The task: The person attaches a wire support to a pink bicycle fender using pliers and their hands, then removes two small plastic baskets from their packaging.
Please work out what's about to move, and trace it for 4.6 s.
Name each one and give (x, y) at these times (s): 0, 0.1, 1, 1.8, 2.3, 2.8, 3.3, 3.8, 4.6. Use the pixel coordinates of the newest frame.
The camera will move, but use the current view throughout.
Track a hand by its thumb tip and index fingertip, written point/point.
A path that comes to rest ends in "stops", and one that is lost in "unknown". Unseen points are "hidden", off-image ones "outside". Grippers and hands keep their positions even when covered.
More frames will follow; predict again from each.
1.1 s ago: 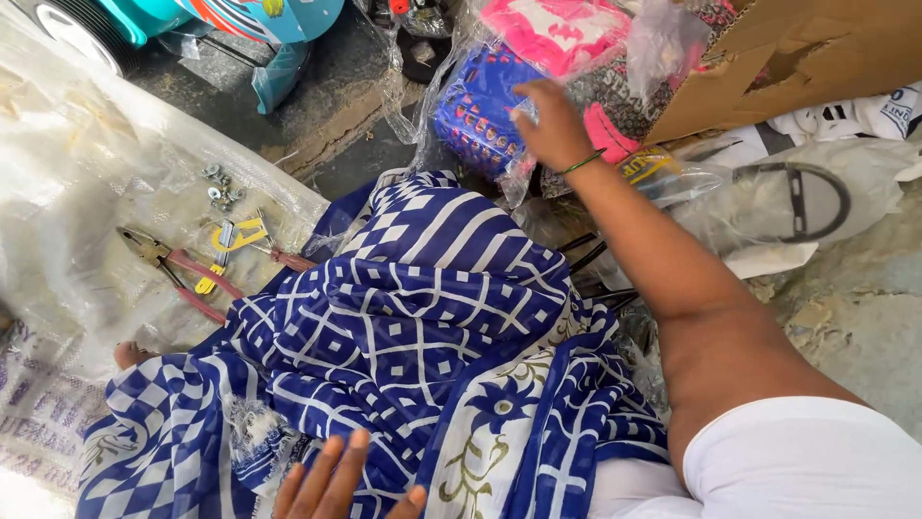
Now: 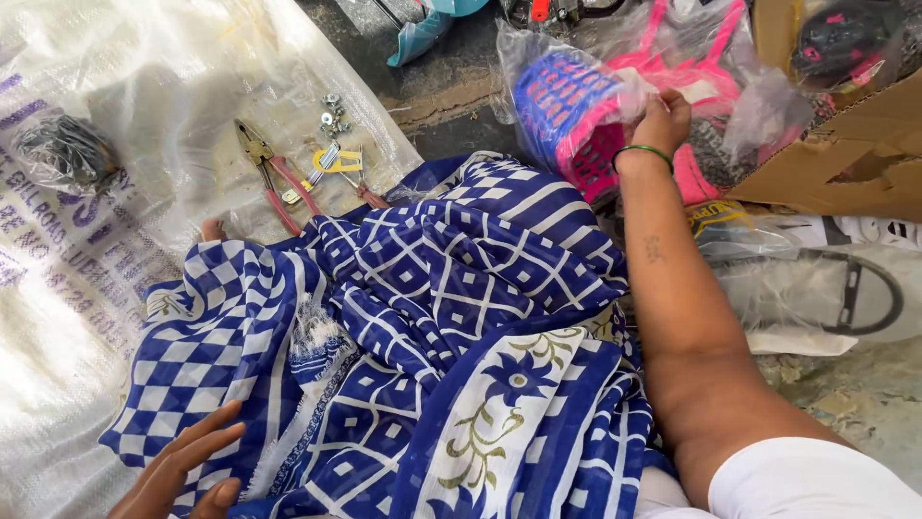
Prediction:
blue plastic basket: (558, 104) (542, 104) (299, 223) (323, 243) (339, 268) (313, 288) (308, 319) (266, 330) (279, 324)
pink plastic basket in clear wrap: (598, 144) (598, 139) (379, 246) (348, 261) (364, 287) (386, 220) (445, 220) (513, 114) (413, 125)
clear plastic bag: (545, 89) (525, 92) (311, 190) (307, 203) (331, 220) (305, 260) (290, 294) (259, 314) (297, 272)
left hand: (237, 468)/(235, 423) (231, 457)/(230, 414) (340, 294)/(302, 247) (289, 294)/(281, 279) (294, 306)/(274, 269) (204, 330)/(244, 308) (128, 358)/(175, 336) (135, 379)/(166, 360) (154, 385)/(179, 350)
right hand: (652, 95)/(660, 92) (657, 75)/(665, 71) (398, 419)/(359, 432) (452, 314)/(432, 301) (431, 314)/(399, 321) (448, 300)/(447, 302) (484, 230)/(462, 213) (582, 133)/(558, 91) (370, 133)/(381, 111)

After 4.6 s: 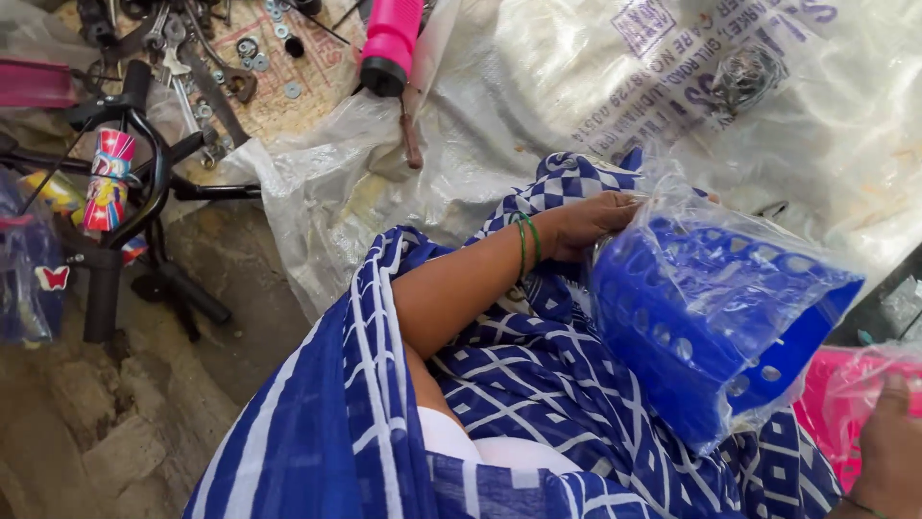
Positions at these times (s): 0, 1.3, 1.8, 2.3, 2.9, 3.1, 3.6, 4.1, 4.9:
blue plastic basket: (713, 320) (781, 367) (741, 334) outside outside (772, 399) (728, 450) outside (837, 476)
pink plastic basket in clear wrap: (857, 411) outside stops
clear plastic bag: (699, 296) (716, 333) (671, 293) (670, 210) (696, 246) (758, 294) (758, 294) (889, 514) outside
left hand: (647, 209)/(669, 222) (699, 286)/(691, 280) (680, 247)/(683, 255) (628, 109)/(630, 111) (723, 251)/(760, 235) (719, 275)/(751, 292) (700, 421)/(732, 386) outside (776, 448)/(845, 415)
right hand: (855, 372)/(871, 379) (862, 477)/(888, 489) (725, 449)/(736, 423) outside outside (728, 504)/(719, 473) (835, 454)/(906, 410) outside outside

